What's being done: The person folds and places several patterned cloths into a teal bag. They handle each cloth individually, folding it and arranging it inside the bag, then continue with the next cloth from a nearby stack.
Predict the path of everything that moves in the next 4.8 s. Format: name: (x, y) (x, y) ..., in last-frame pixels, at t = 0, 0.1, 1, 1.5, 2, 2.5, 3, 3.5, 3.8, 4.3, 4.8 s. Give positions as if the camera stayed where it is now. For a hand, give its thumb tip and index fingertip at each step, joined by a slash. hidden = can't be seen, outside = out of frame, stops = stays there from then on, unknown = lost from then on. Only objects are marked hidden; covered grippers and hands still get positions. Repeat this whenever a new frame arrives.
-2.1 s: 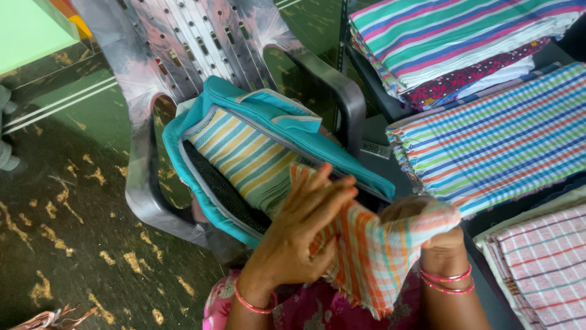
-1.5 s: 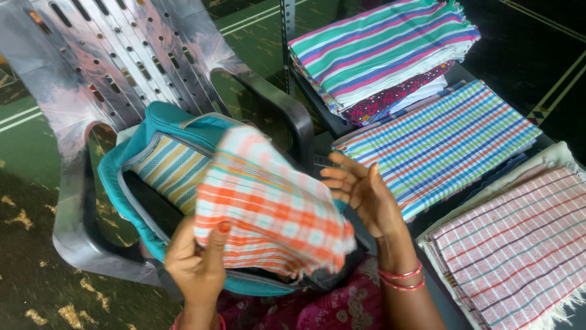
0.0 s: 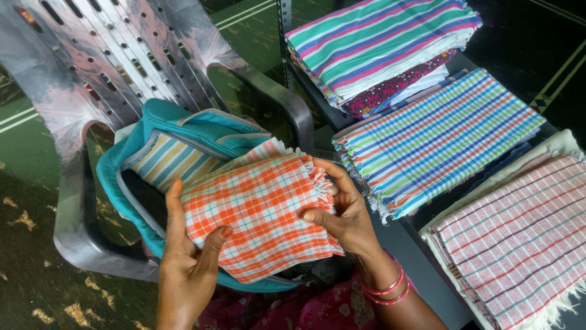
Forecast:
orange and white checked cloth: (261, 214) (256, 218) (306, 227) (291, 227) (271, 233) (295, 215) (283, 202) (267, 211) (271, 217) (283, 217) (289, 220)
left hand: (224, 229)/(172, 181) (223, 233)/(164, 179) (252, 207)/(254, 189) (249, 214)/(248, 192) (225, 206)/(226, 188) (239, 207)/(256, 202) (246, 220)/(230, 185) (249, 236)/(229, 228) (262, 255)/(246, 250) (278, 238)/(268, 205) (287, 248)/(285, 205)
right hand: (304, 214)/(314, 162) (306, 226)/(322, 163) (340, 172)/(346, 150) (336, 184)/(333, 161) (309, 218)/(312, 168) (325, 211)/(326, 184) (313, 206)/(320, 177) (291, 209)/(292, 191) (298, 205)/(306, 175) (294, 210)/(304, 185) (296, 210)/(289, 193)

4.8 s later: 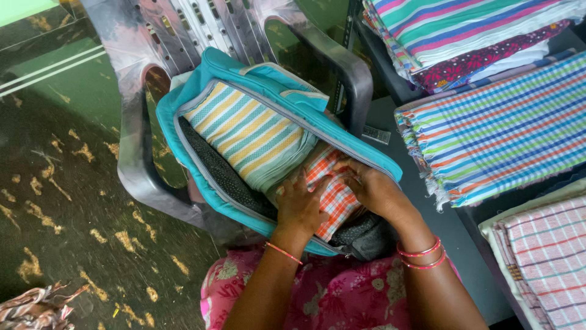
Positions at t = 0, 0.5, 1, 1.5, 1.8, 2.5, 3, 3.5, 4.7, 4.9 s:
orange and white checked cloth: (333, 191) (317, 187) (317, 203) (322, 185) (324, 185) (324, 200) (334, 180) (332, 190) stops
pink checked cloth with brown stripe: (548, 264) (548, 264) (548, 264) (548, 264) (548, 264) (548, 264) (548, 264) (548, 264) outside outside
left hand: (326, 218)/(329, 175) (314, 199)/(296, 161) (301, 194)/(291, 171) (302, 194)/(295, 187) (308, 199)/(301, 179) (332, 217)/(336, 173) (394, 224)/(397, 186) (392, 243)/(400, 206) (401, 258)/(410, 220) (399, 257)/(408, 220)
right hand: (343, 182)/(338, 164) (330, 184)/(333, 150) (315, 200)/(312, 166) (310, 192)/(304, 164) (313, 198)/(307, 171) (363, 177)/(351, 169) (434, 153)/(423, 139) (576, 306)/(579, 269) outside outside

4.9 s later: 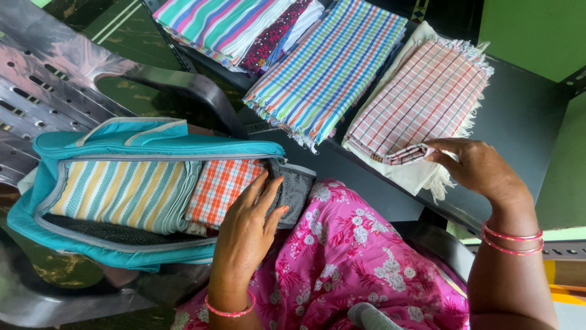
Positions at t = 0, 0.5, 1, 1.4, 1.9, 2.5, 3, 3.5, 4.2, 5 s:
pink checked cloth with brown stripe: (423, 104) (437, 83) (324, 205) (312, 201) (186, 191) (195, 200) (203, 195) (179, 194) (186, 198) (191, 195)
left hand: (286, 208)/(276, 176) (286, 209)/(276, 176) (309, 231)/(243, 152) (279, 203)/(258, 181) (118, 203)/(101, 197) (126, 204)/(99, 210) (200, 194)/(178, 165) (259, 209)/(257, 182) (252, 217)/(269, 195) (255, 192)/(209, 167)
right hand: (431, 159)/(425, 144) (466, 114)/(461, 105) (402, 199)/(386, 190) (374, 204)/(363, 185) (297, 191)/(290, 167) (239, 175)/(245, 169) (254, 182)/(250, 154) (260, 190)/(257, 184) (259, 190)/(250, 182) (269, 202)/(259, 193)

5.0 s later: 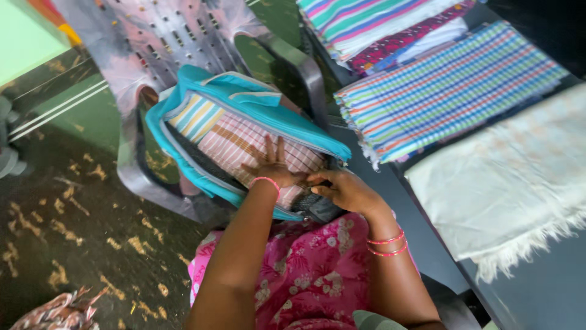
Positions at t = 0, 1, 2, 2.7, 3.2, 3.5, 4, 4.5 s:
pink checked cloth with brown stripe: (256, 156) (235, 151) stops
cream fringed cloth: (504, 179) (504, 179) (498, 163) (507, 152) (527, 192) (453, 273) (422, 242) (401, 172)
left hand: (309, 177)/(280, 138) (287, 171)/(293, 158) (285, 172)/(290, 162) (288, 172)/(291, 161) (293, 173)/(295, 160) (317, 180)/(317, 161) (296, 193)/(326, 188) (277, 174)/(275, 169)
right hand: (314, 190)/(309, 179) (398, 187)/(423, 148) (411, 175)/(434, 162) (474, 172)/(479, 175) (543, 197)/(549, 192) (503, 213)/(508, 208) (477, 141)/(480, 141) (473, 123)/(471, 123)

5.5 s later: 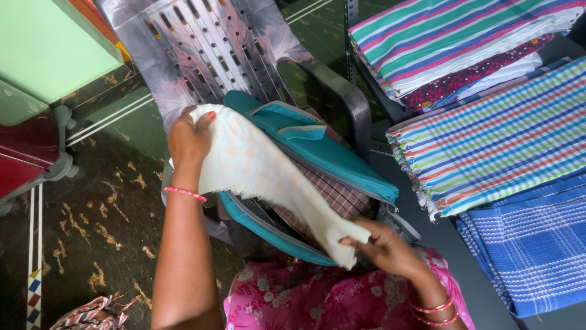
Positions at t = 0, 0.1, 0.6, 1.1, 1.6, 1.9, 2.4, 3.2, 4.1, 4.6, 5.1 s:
cream fringed cloth: (261, 170) (257, 180) (290, 188) (306, 198) (293, 184) (294, 186) (291, 186) stops
left hand: (212, 115)/(199, 109) (203, 119)/(193, 113) (235, 119)/(236, 121) (297, 155)/(285, 145) (349, 235)/(336, 191) (320, 245)/(328, 210) (333, 248)/(332, 230) (355, 258)/(338, 229) (343, 241)/(340, 228) (342, 242)/(333, 227) (334, 232)/(331, 221)
right hand: (347, 243)/(340, 232) (327, 256)/(323, 246) (357, 200)/(354, 208) (371, 194)/(368, 203) (375, 191)/(350, 191) (378, 193)/(360, 187) (363, 197)/(363, 193) (365, 197)/(366, 197) (359, 243)/(347, 214) (345, 232)/(348, 228) (348, 248)/(351, 247)

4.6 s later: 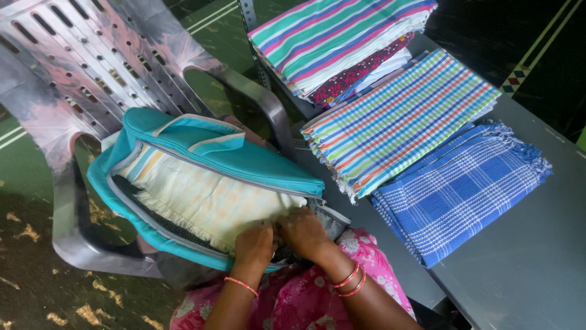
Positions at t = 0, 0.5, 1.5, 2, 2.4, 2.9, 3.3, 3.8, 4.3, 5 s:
cream fringed cloth: (218, 200) (215, 201) (206, 208) (205, 205) (205, 198) (183, 204) (211, 202) (218, 203) (222, 199) (238, 188)
left hand: (279, 243)/(267, 231) (270, 236)/(266, 226) (271, 234)/(270, 226) (273, 228)/(270, 215) (263, 242)/(255, 239) (181, 223)/(174, 213) (136, 229)/(106, 212) (135, 227)/(106, 206) (137, 231)/(113, 204) (141, 234)/(121, 208)
right hand: (278, 232)/(280, 228) (283, 248)/(287, 246) (276, 224)/(280, 206) (264, 217)/(279, 193) (265, 222)/(270, 197) (200, 217)/(195, 196) (206, 194)/(205, 173) (201, 175)/(206, 149) (180, 195)/(182, 167) (211, 226)/(191, 220)

